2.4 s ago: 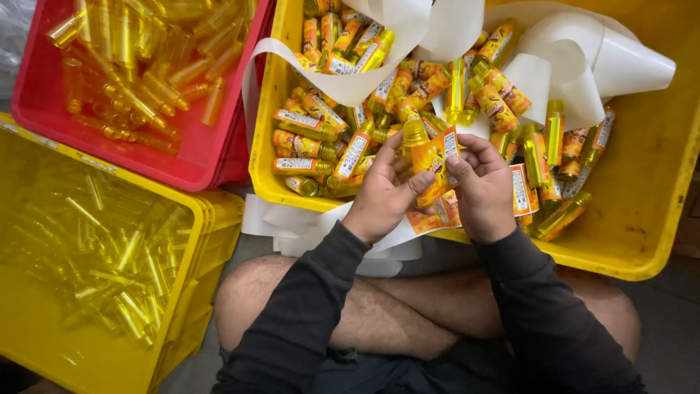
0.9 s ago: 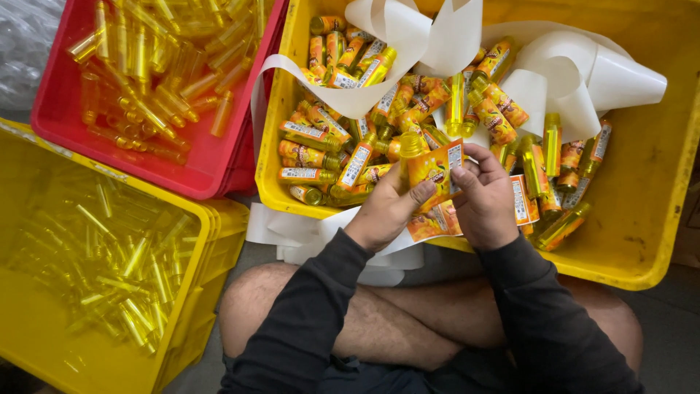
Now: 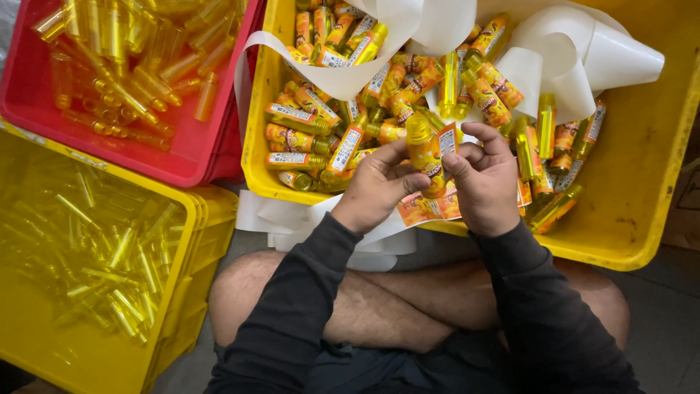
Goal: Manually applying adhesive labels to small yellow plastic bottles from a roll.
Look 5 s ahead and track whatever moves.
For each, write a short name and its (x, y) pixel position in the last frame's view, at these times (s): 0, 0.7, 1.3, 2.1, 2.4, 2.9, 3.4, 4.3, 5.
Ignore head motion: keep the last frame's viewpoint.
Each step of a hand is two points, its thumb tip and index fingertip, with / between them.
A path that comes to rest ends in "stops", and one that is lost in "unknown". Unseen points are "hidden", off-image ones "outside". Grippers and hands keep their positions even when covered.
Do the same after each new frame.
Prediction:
yellow bottle with orange label: (425, 155) (407, 169) (508, 84) (519, 44) (519, 44) (519, 44) (519, 44) hidden hidden
roll of orange labels with backing strip: (521, 188) (521, 188) (479, 186) (508, 175) (506, 173) (524, 159) (556, 143) (522, 49) (526, 59)
left hand: (430, 186)/(425, 142) (418, 177)/(420, 163) (404, 189)/(386, 152) (384, 197)/(397, 140) (380, 187)/(387, 133) (392, 196)/(409, 139) (387, 199)/(401, 145) (411, 204)/(425, 181) (432, 226)/(446, 211)
right hand: (446, 157)/(467, 126) (405, 190)/(417, 155) (489, 123)/(558, 79) (428, 180)/(416, 147) (525, 172)/(513, 144) (519, 193)/(523, 181) (542, 186)/(543, 171) (550, 56)/(547, 23) (498, 149)/(507, 138)

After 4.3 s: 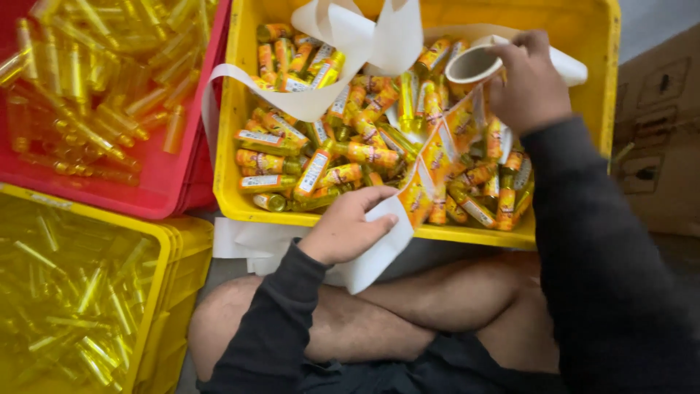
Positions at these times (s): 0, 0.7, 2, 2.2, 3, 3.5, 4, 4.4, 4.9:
small yellow plastic bottle: (174, 130) (174, 130) (174, 130) (174, 130) (174, 130) (174, 130) (176, 125) (179, 123) (185, 118)
orange Passion label: hidden hidden (435, 169) (472, 186) (371, 185) (195, 194) (113, 96) (128, 121) (394, 124)
left hand: (387, 221)/(398, 198) (409, 241)/(421, 225) (400, 223)/(412, 202) (393, 221)/(402, 185) (355, 224)/(329, 149) (169, 200)/(114, 153) (166, 138)/(162, 130) (190, 120)/(188, 122) (181, 140)/(178, 110)
right hand: (499, 80)/(493, 52) (463, 164)/(470, 154) (428, 197)/(421, 195) (496, 167)/(488, 176) (370, 234)/(397, 180) (224, 197)/(231, 192) (134, 100)/(130, 100) (143, 121)/(150, 121) (393, 140)/(399, 126)

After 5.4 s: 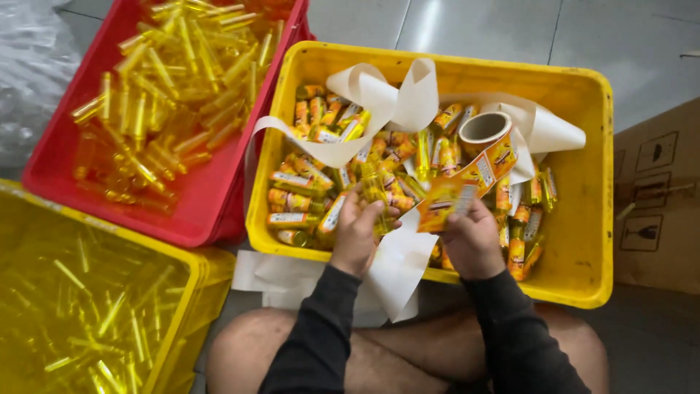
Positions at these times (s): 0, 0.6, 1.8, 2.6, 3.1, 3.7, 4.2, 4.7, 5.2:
small yellow plastic bottle: (375, 195) (375, 204) (373, 213) (381, 207) (389, 206) (390, 207) (394, 200) (391, 209) (392, 209)
orange Passion label: (446, 205) (434, 218) (426, 222) (425, 224) (431, 224) (431, 224) (428, 224) (428, 223) (438, 220)
left hand: (379, 202)/(372, 182) (383, 212)/(371, 186) (379, 219)/(364, 197) (374, 216)/(365, 184) (377, 212)/(368, 185) (382, 213)/(377, 188) (380, 214)/(378, 190) (383, 210)/(376, 188) (392, 216)/(377, 187)
right hand: (449, 219)/(453, 201) (443, 219)/(439, 203) (435, 226)/(432, 215) (429, 227)/(427, 213) (441, 223)/(438, 215) (442, 228)/(437, 215) (438, 229)/(433, 214) (436, 221)/(431, 210) (437, 224)/(438, 213)

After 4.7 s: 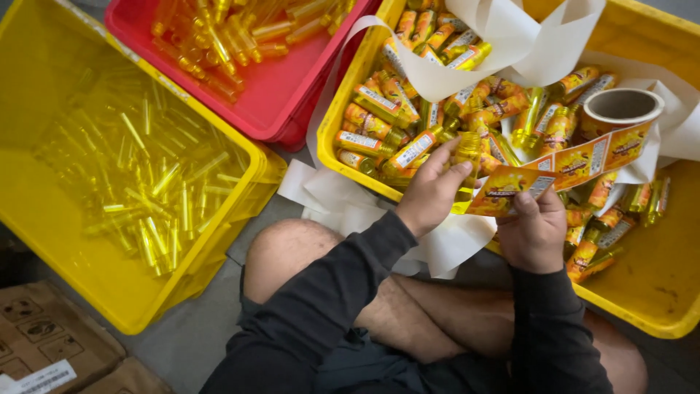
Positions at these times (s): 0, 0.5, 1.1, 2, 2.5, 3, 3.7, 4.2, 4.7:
small yellow plastic bottle: (465, 166) (468, 167) (464, 166) (469, 171) (471, 174) (475, 179) (471, 189) (474, 190) (461, 191)
orange Passion label: (511, 193) (521, 193) (506, 194) (496, 196) (490, 195) (494, 196) (482, 198) (482, 203) (474, 202)
left hand: (466, 163)/(461, 137) (471, 173)/(462, 137) (453, 171)/(458, 143) (464, 174)/(468, 145) (460, 176)/(469, 147) (464, 181)/(481, 152) (465, 176)/(496, 154) (481, 236)/(499, 184) (439, 150)/(493, 179)
right hand: (523, 193)/(521, 179) (519, 197)/(525, 186) (495, 210)/(509, 186) (494, 195)/(493, 188) (488, 196)/(489, 188) (485, 195)/(485, 185) (507, 191)/(498, 198) (504, 196)/(493, 203) (497, 196)/(486, 207)

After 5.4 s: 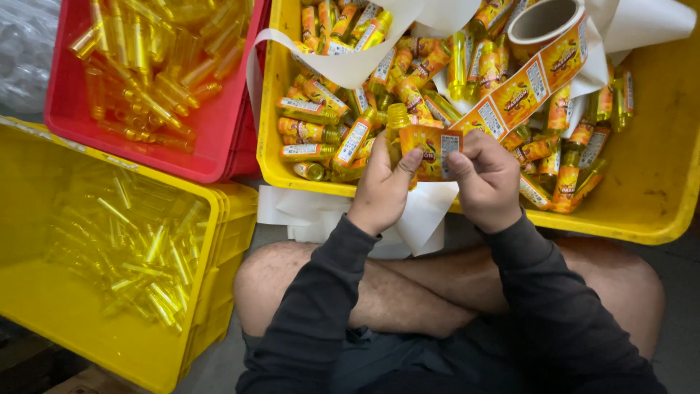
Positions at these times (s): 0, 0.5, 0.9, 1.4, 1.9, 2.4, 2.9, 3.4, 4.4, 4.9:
small yellow plastic bottle: (401, 142) (397, 141) (415, 159) (434, 178) (433, 184) (433, 177) (426, 170) (412, 164) (396, 174) (398, 147)
orange Passion label: (431, 153) (426, 155) (433, 165) (444, 179) (440, 185) (438, 180) (433, 174) (423, 167) (412, 178) (408, 152)
left hand: (416, 153)/(411, 132) (412, 149)/(406, 127) (413, 170)/(425, 144) (439, 210)/(435, 162) (436, 215)/(432, 172) (436, 207)/(427, 156) (428, 193)/(418, 151) (421, 186)/(411, 145) (395, 167)/(381, 163) (394, 152)/(370, 120)
right hand: (451, 152)/(452, 171) (446, 154)/(449, 173) (461, 145)/(466, 172) (461, 154)/(468, 175) (453, 157)/(460, 176) (445, 157)/(452, 178) (441, 156)/(445, 174) (423, 167)/(431, 156) (432, 158)/(425, 163) (436, 163)/(439, 134)

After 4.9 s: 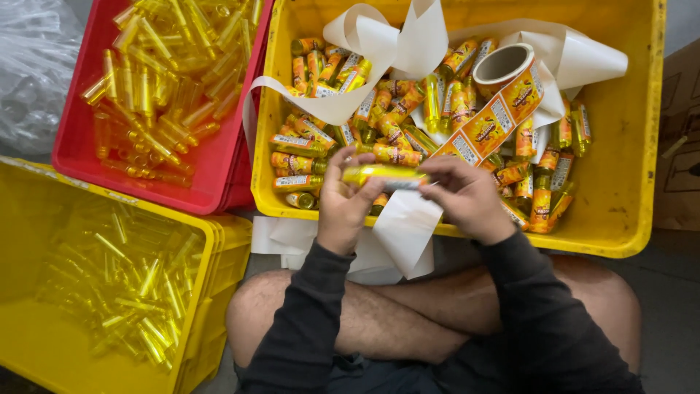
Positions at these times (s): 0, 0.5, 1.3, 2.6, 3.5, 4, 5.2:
roll of orange labels with backing strip: (504, 72) (504, 72) (505, 82) (508, 82) (509, 90) (513, 86) hidden
orange Passion label: hidden (455, 169) (447, 164) (446, 187) (462, 165) (496, 180) (233, 118)
left hand: (381, 181)/(359, 154) (412, 207)/(394, 176) (385, 192)/(388, 170) (417, 219)/(426, 203) (426, 215)/(439, 197) (413, 215)/(430, 184) (211, 145)/(204, 131)
right hand: (421, 192)/(422, 166) (520, 155)/(523, 138) (459, 177)/(482, 163) (412, 206)/(426, 188) (442, 196)/(432, 193) (517, 158)/(502, 163) (241, 129)/(239, 124)

